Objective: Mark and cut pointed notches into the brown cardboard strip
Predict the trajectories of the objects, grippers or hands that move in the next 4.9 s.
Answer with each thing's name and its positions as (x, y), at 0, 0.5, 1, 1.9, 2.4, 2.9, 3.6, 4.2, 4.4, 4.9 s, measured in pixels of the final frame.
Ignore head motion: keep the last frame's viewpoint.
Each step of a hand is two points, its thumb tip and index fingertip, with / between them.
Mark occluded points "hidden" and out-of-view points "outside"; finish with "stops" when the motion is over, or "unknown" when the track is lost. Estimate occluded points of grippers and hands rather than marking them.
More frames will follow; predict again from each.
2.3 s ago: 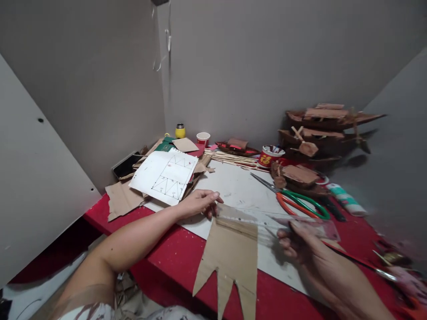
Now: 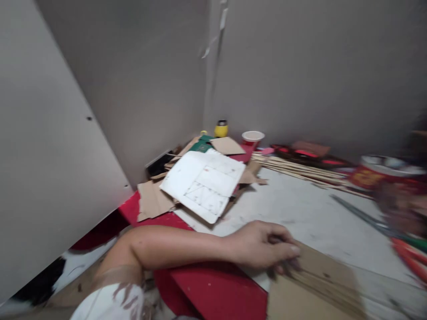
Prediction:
clear plastic ruler: (360, 283) (344, 220) (341, 219) (369, 256) (372, 270) (366, 274) (358, 273) (357, 269) (359, 270) (355, 269)
left hand: (307, 250)/(293, 252) (301, 220)/(292, 226) (291, 219)/(293, 223) (303, 232)/(301, 233) (302, 237)/(297, 240) (300, 240)/(296, 247) (299, 240)/(298, 250) (299, 241)/(291, 247) stops

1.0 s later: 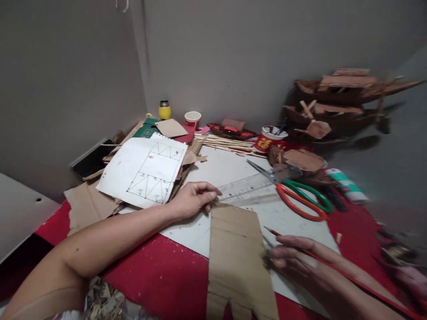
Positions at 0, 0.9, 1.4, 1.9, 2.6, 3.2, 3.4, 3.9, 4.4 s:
clear plastic ruler: (248, 185) (264, 208) (266, 217) (263, 220) (259, 222) stops
red pencil: (344, 274) (384, 270) (389, 258) (362, 246) (355, 245) (355, 244) (356, 244) (352, 244) (338, 248)
left hand: (219, 194)/(221, 197) (227, 204)/(227, 204) (227, 207)/(225, 210) (226, 210)/(225, 215) (226, 210)/(226, 218) (226, 211)/(221, 217) stops
right hand: (293, 258)/(280, 239) (331, 233)/(305, 224) (362, 236)/(313, 232) (334, 228)/(301, 228) (324, 227)/(296, 229) (320, 228)/(295, 231) (319, 228)/(293, 231) (318, 226)/(295, 230) (294, 231)/(279, 230)

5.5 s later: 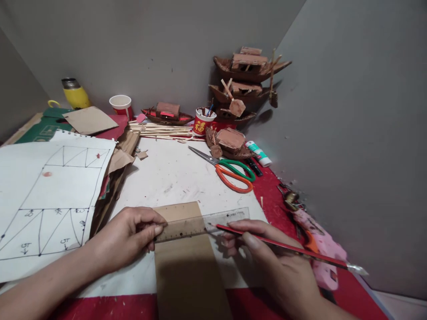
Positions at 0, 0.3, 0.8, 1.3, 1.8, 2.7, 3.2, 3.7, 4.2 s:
red pencil: (282, 246) (286, 244) (275, 248) (270, 256) (250, 262) (238, 260) stops
right hand: (242, 234)/(232, 229) (242, 230)/(235, 226) (235, 234)/(227, 231) (227, 239)/(216, 236) (214, 249)/(199, 248) (202, 247)/(191, 245) stops

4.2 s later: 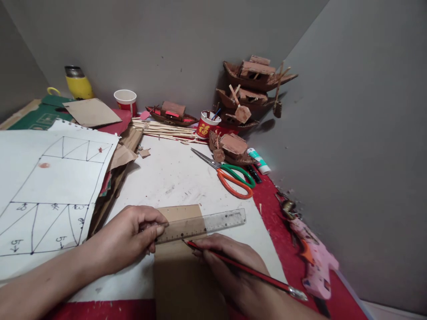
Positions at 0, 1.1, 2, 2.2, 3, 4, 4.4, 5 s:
red pencil: (242, 268) (250, 263) (230, 268) (251, 277) (246, 272) (233, 279) (231, 279) (230, 277)
right hand: (206, 252)/(194, 249) (213, 251)/(200, 246) (187, 252)/(186, 256) (199, 254)/(195, 254) (196, 251)/(195, 255) (189, 255)/(186, 261) stops

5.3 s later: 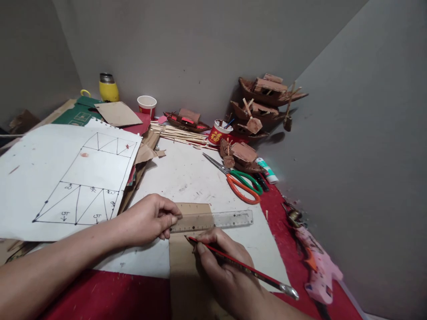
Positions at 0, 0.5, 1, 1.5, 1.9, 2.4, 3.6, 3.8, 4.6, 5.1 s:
clear plastic ruler: (211, 220) (211, 220) (211, 221) (210, 220) (216, 218) (249, 221) (243, 220) stops
red pencil: (239, 264) (238, 263) (238, 263) (237, 261) (316, 271) (371, 305) (356, 291) (358, 293) (348, 287) (332, 275)
left hand: (180, 219)/(182, 225) (180, 220)/(182, 224) (181, 220)/(182, 224) (181, 220)/(182, 224) (186, 218)/(181, 224) (215, 219)/(211, 226) (213, 218)/(211, 225) (212, 217)/(210, 225) (211, 217)/(213, 223) (211, 217)/(214, 224)
right hand: (200, 243)/(197, 250) (199, 243)/(198, 250) (199, 242)/(198, 250) (200, 244)/(198, 250) (250, 238)/(241, 232) (281, 250)/(284, 250) (288, 250)/(284, 250) (290, 249)/(288, 249) (268, 240)/(265, 240) (263, 235)/(259, 236)

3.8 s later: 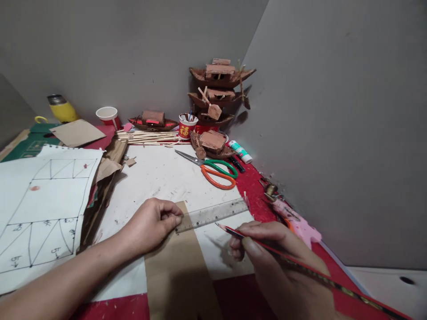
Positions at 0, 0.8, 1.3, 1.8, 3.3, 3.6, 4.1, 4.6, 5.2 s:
red pencil: (297, 268) (293, 263) (283, 252) (235, 252) (229, 249) (230, 246) (230, 246) (228, 241) (227, 237)
right hand: (243, 236)/(240, 238) (227, 231)/(224, 232) (225, 227)/(221, 229) (198, 242)/(191, 243) (194, 239)/(188, 243) (195, 240)/(192, 248) (195, 238)/(191, 246) (194, 237)/(189, 243) (192, 234)/(189, 239)

